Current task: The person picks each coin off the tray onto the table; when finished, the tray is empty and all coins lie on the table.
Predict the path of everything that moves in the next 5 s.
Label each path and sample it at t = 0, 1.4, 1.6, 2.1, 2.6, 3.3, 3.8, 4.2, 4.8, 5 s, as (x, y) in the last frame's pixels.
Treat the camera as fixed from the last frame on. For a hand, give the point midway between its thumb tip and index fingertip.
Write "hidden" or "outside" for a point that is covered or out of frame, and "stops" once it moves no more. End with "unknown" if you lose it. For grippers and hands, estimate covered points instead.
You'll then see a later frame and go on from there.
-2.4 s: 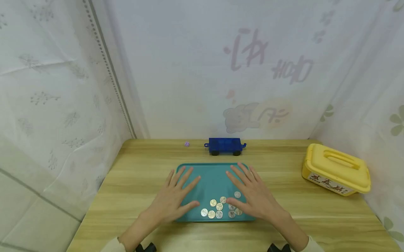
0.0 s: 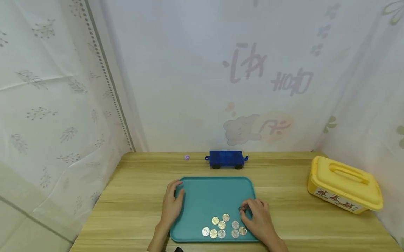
silver coin: (241, 209) hidden hidden hidden hidden (256, 180) stops
pale gold coin: (226, 218) (226, 218) (226, 218) (226, 218) (226, 218) (206, 205) (210, 203) (211, 203) (229, 186) (242, 180)
left hand: (178, 188) (167, 188) (165, 186) stops
right hand: (237, 212) (252, 182) (252, 182) (253, 180) (239, 190) (208, 214) (209, 212) (206, 210) (225, 192) (238, 185)

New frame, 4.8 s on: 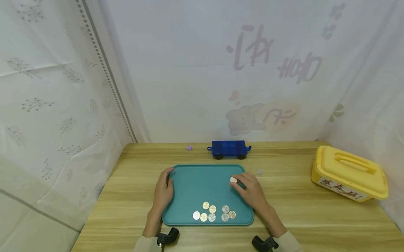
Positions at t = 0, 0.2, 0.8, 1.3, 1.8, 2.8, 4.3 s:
pale gold coin: (234, 180) (246, 173) hidden hidden hidden (251, 171) (251, 171)
right hand: (228, 183) (241, 176) (246, 172) (248, 168) (244, 176) (200, 208) (197, 208)

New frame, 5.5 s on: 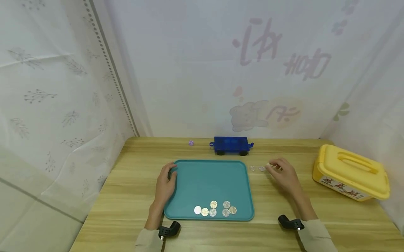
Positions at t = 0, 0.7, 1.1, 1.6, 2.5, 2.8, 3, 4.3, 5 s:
right hand: (264, 166) (266, 169) (266, 168) (268, 167) (247, 180) (234, 200) (229, 209) stops

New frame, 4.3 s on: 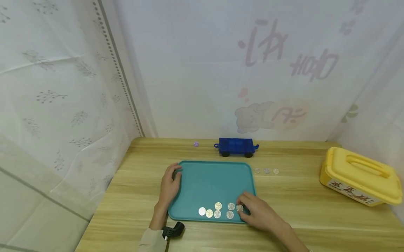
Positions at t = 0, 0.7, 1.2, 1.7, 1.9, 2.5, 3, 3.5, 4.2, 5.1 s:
bronze-tinted coin: (239, 208) (237, 207) (243, 202) (260, 187) (269, 181) hidden hidden hidden (286, 172) (286, 172)
right hand: (234, 211) (232, 210) (238, 206) (255, 190) (266, 185) (286, 177) (283, 173) (282, 172) (287, 170) (232, 196)

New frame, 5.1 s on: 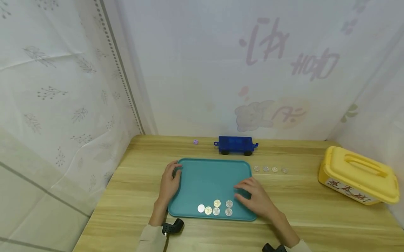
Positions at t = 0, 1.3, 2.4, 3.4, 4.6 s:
silver coin: (229, 204) (230, 201) (234, 199) (234, 199) (293, 172)
right hand: (231, 194) (224, 203) (229, 203) (227, 202) (289, 172)

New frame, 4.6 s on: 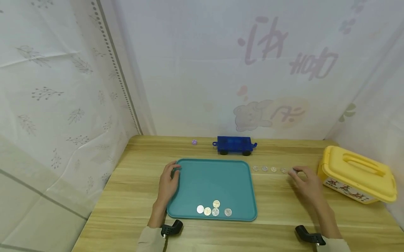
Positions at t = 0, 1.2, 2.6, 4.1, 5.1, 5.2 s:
silver coin: (228, 212) (228, 212) (228, 212) (228, 204) stops
right hand: (288, 171) (289, 171) (233, 198) (223, 207) stops

